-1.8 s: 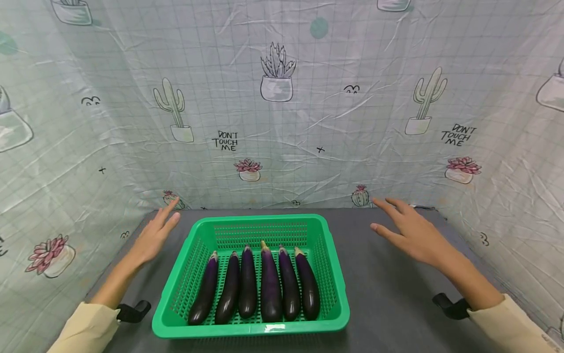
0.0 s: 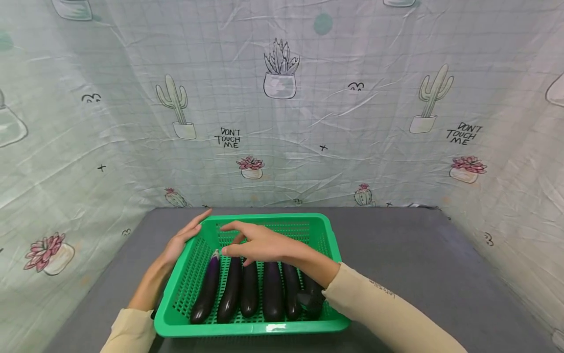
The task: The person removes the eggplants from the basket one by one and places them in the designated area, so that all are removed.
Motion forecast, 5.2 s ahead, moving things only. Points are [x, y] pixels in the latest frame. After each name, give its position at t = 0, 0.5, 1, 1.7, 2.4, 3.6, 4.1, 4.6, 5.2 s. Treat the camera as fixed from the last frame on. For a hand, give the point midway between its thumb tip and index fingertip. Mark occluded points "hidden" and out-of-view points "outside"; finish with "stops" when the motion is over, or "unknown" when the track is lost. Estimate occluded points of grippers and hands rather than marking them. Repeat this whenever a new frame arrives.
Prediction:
dark purple eggplant: [208, 289] [208, 289] [208, 289] [208, 291] [209, 291] [199, 286] [203, 279] [203, 272] [206, 263]
right hand: [217, 242] [203, 251] [201, 259] [200, 269] [199, 274] [193, 272] [193, 268] [192, 259] [195, 251]

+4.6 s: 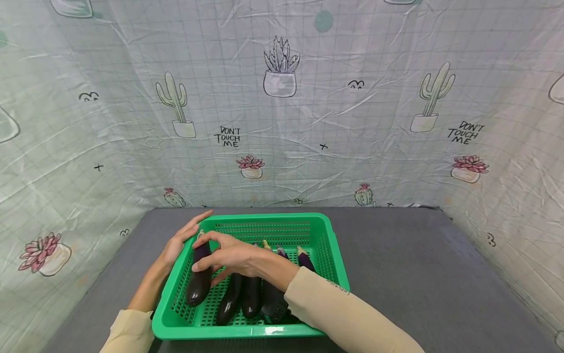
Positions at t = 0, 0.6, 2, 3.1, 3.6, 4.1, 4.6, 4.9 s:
dark purple eggplant: [201, 271] [204, 262] [225, 247] [298, 232] [334, 225] [357, 219] [364, 218] [364, 221]
right hand: [191, 258] [193, 250] [214, 235] [289, 218] [327, 212] [349, 208] [357, 208] [357, 211]

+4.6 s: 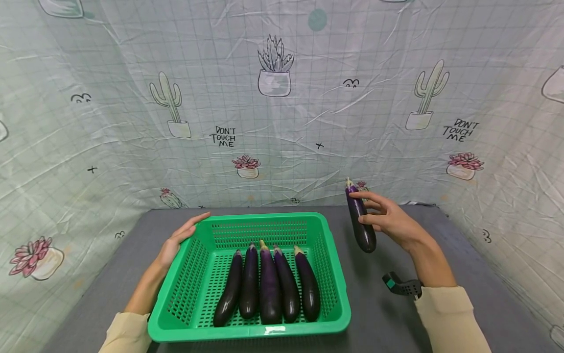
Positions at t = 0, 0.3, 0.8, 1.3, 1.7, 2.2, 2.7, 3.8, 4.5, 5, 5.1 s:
dark purple eggplant: [360, 217] [360, 219] [361, 226] [358, 234] stops
right hand: [353, 206] [353, 210] [354, 216] [351, 224] [349, 227] [348, 227] [348, 227] [348, 227] [353, 219] [356, 206] [355, 204]

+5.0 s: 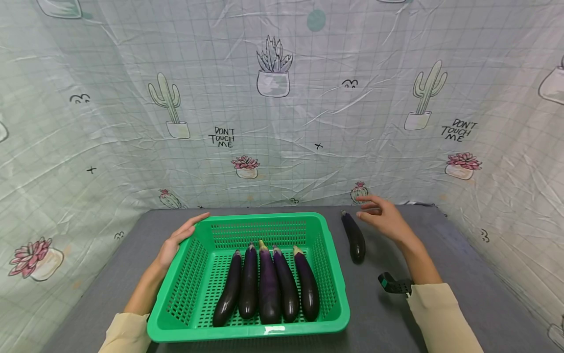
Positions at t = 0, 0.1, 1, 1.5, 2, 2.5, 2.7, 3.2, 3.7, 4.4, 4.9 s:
dark purple eggplant: [231, 291] [231, 291] [231, 291] [231, 291] [231, 291] [231, 291] [231, 291] [224, 292] [220, 292] [220, 290] [219, 286]
right hand: [355, 206] [354, 204] [312, 195] [251, 218] [223, 245] [222, 267] [223, 272] [220, 280] [213, 286] [207, 289] [207, 281]

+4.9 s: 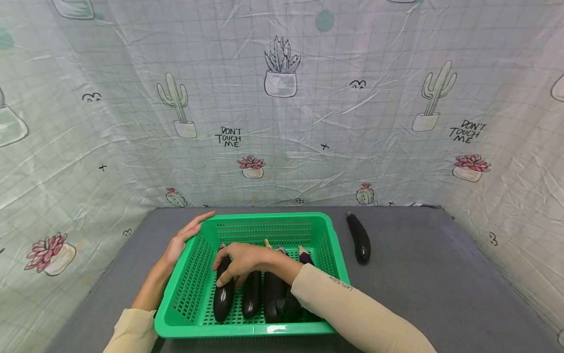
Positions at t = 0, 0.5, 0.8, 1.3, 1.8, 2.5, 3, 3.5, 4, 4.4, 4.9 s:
dark purple eggplant: [225, 284] [226, 273] [226, 267] [231, 253] [246, 235] [284, 223] [319, 218] [348, 218] [370, 217] [378, 216] [381, 219]
right hand: [213, 279] [211, 268] [211, 264] [216, 250] [233, 231] [274, 222] [308, 215] [341, 216] [363, 214] [371, 213] [375, 216]

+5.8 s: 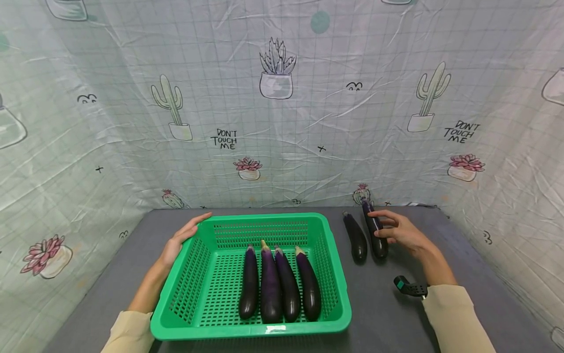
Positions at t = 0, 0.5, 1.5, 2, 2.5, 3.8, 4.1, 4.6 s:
right hand: [370, 224] [368, 225] [364, 228] [365, 228] [365, 228] [368, 226] [371, 221] [368, 211]

